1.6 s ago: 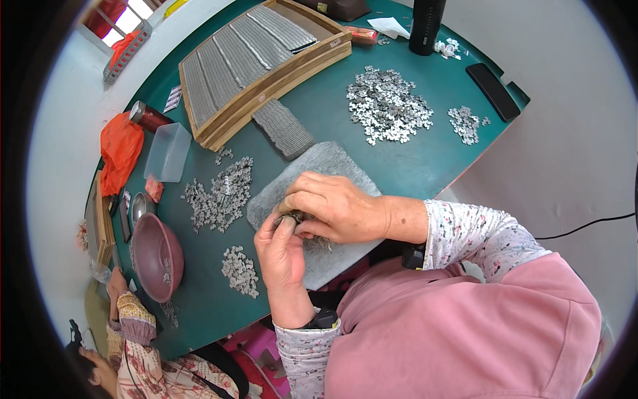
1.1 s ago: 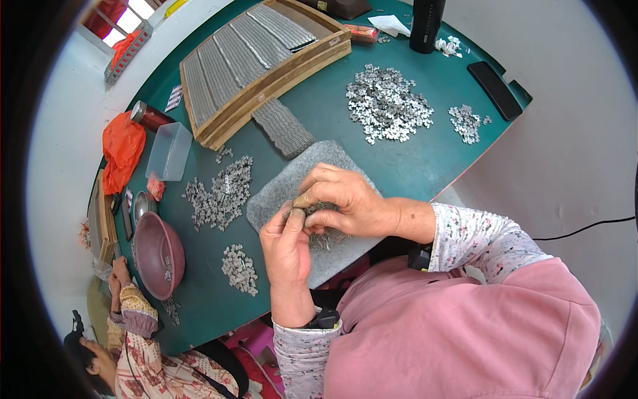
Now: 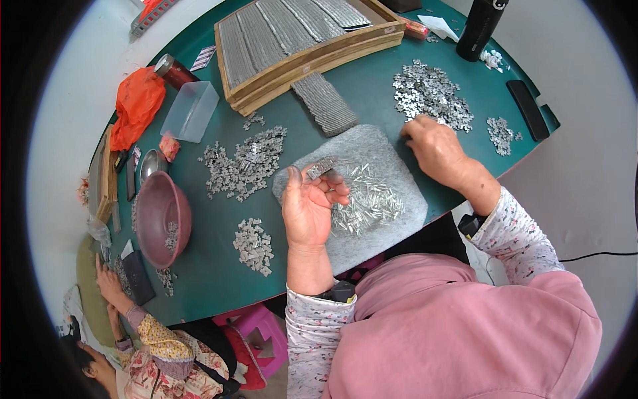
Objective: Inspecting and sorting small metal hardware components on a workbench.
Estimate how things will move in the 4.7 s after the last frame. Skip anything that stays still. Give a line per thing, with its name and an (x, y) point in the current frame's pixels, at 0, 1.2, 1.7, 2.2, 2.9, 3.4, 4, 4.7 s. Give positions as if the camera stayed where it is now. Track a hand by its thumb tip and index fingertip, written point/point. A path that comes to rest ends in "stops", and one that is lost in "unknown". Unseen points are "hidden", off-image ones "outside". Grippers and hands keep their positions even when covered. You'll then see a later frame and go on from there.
long silver metal link band: (320, 169) (325, 175) (310, 179) (306, 174) (314, 174) (316, 175) (311, 175) (325, 176)
left hand: (284, 166)/(328, 165) (331, 175)/(332, 169) (321, 176)/(325, 174) (312, 172)/(317, 169) (323, 173)/(325, 169) (325, 173)/(327, 167) (319, 171)/(322, 168) (334, 175)/(334, 167)
right hand: (420, 141)/(415, 136) (353, 175)/(348, 162) (381, 134)/(377, 129) (394, 121)/(396, 117) (375, 158)/(371, 152) (340, 170)/(339, 161) (360, 156)/(350, 148) (343, 166)/(346, 158)

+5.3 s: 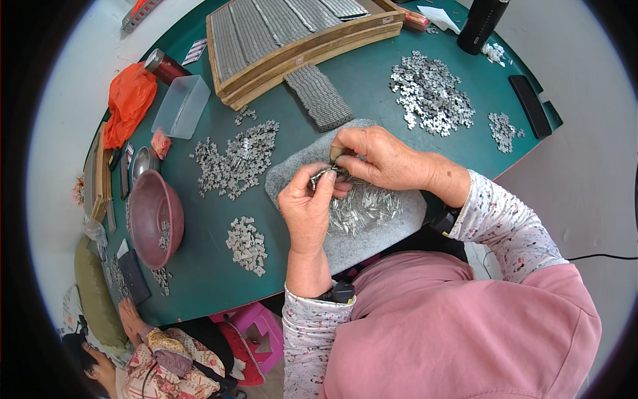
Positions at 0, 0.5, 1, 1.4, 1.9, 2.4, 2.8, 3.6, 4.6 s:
long silver metal link band: (322, 174) (321, 178) (321, 184) (290, 174) (297, 172) (313, 174) (318, 174) (308, 179) (310, 175)
left hand: (331, 171)/(333, 166) (334, 174)/(334, 169) (334, 179)/(337, 169) (300, 168)/(304, 166) (307, 168)/(311, 164) (324, 170)/(327, 164) (326, 172)/(331, 165) (321, 174)/(325, 167) (318, 170)/(326, 171)
right hand: (342, 162)/(342, 156) (342, 176)/(338, 162) (346, 195)/(338, 174) (348, 142)/(337, 131) (351, 154)/(349, 150) (337, 160)/(335, 150) (336, 162)/(334, 153) (339, 193)/(325, 169) (336, 180)/(325, 161)

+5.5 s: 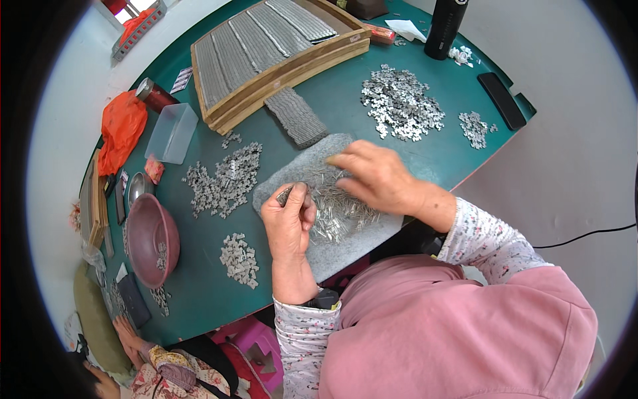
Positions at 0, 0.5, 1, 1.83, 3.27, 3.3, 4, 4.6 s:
long silver metal link band: (287, 196) (294, 185) (286, 192) (281, 193) (301, 187) (300, 188) (281, 187) (286, 188)
left hand: (300, 183)/(306, 189) (271, 179)/(299, 182) (297, 185)/(299, 187) (290, 186)/(295, 185) (311, 186)/(311, 180) (312, 186)/(312, 180) (290, 183)/(294, 181) (295, 184)/(298, 181)
right hand: (343, 187)/(333, 168) (385, 150)/(377, 137) (398, 162)/(388, 148) (473, 122)/(473, 115) (326, 180)/(323, 172) (327, 180)/(324, 171) (349, 174)/(345, 170) (346, 171)/(343, 162)

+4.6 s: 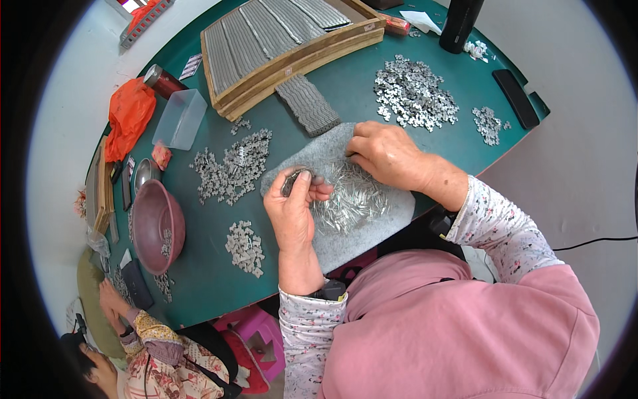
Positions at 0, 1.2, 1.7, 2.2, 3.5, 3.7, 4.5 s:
long silver metal link band: (295, 176) (309, 176) hidden hidden (310, 181) (308, 182) (296, 180)
left hand: (305, 172)/(308, 170) (322, 173)/(323, 170) unknown
right hand: (357, 161)/(355, 152) (360, 151)/(360, 146) (361, 156)/(359, 152) (362, 151)/(358, 144) (332, 169)/(329, 164) (331, 173)/(325, 163) (345, 156)/(342, 140)

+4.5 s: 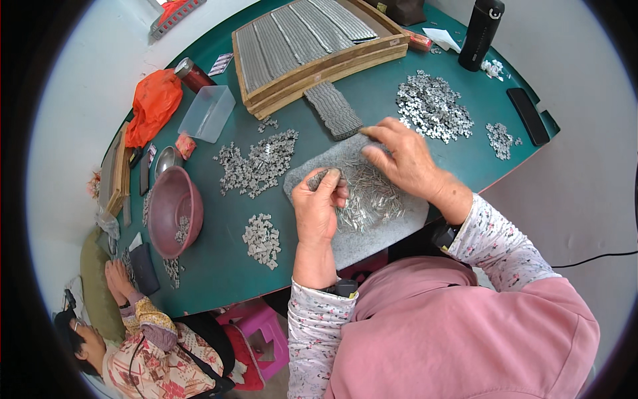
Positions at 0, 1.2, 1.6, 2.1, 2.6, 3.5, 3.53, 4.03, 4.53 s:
long silver metal link band: (320, 177) (345, 146) (348, 136) (346, 136) (346, 136) (349, 135) stops
left hand: (335, 171)/(336, 171) (340, 153)/(341, 154) (339, 146)/(329, 145) (240, 186)/(245, 196) (313, 174)/(308, 171) (341, 144)/(327, 141) (341, 144)/(326, 141) (338, 145)/(326, 143) (286, 158)/(280, 156)
right hand: (367, 158)/(365, 143) (366, 146)/(367, 140) (366, 134)/(367, 124) (350, 146)/(346, 133) (359, 154)/(361, 150) (366, 135)/(375, 128) (366, 134)/(375, 128) (370, 134)/(378, 127) (371, 127)/(377, 118)

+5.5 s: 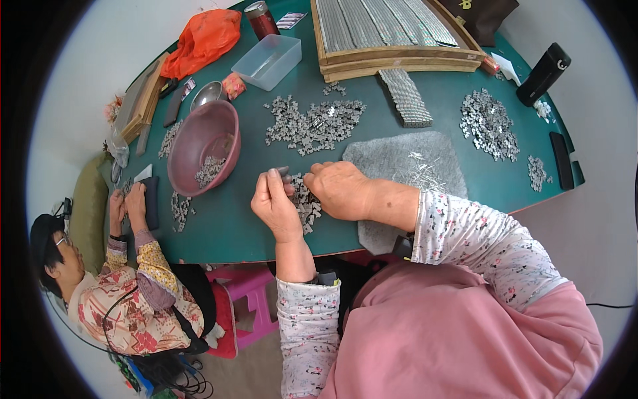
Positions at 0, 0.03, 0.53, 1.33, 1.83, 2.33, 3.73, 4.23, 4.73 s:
short silver metal link section: (282, 172) (281, 171) (336, 148) (318, 147) (322, 148) (337, 147) (320, 147) (331, 151) (342, 149)
left hand: (269, 170)/(284, 169) (269, 170)/(285, 169) (336, 144)/(341, 146) (307, 144)/(318, 146) (310, 144)/(320, 148) (336, 148)/(338, 147) (315, 145)/(318, 144) (329, 146)/(334, 147) (343, 149)/(348, 148)
right hand: (325, 196)/(317, 186) (325, 196)/(316, 186) (348, 146)/(342, 142) (355, 140)/(349, 133) (366, 157)/(366, 151) (352, 148)/(349, 139) (374, 161)/(369, 157) (362, 165)/(361, 157) (356, 150)/(353, 142)

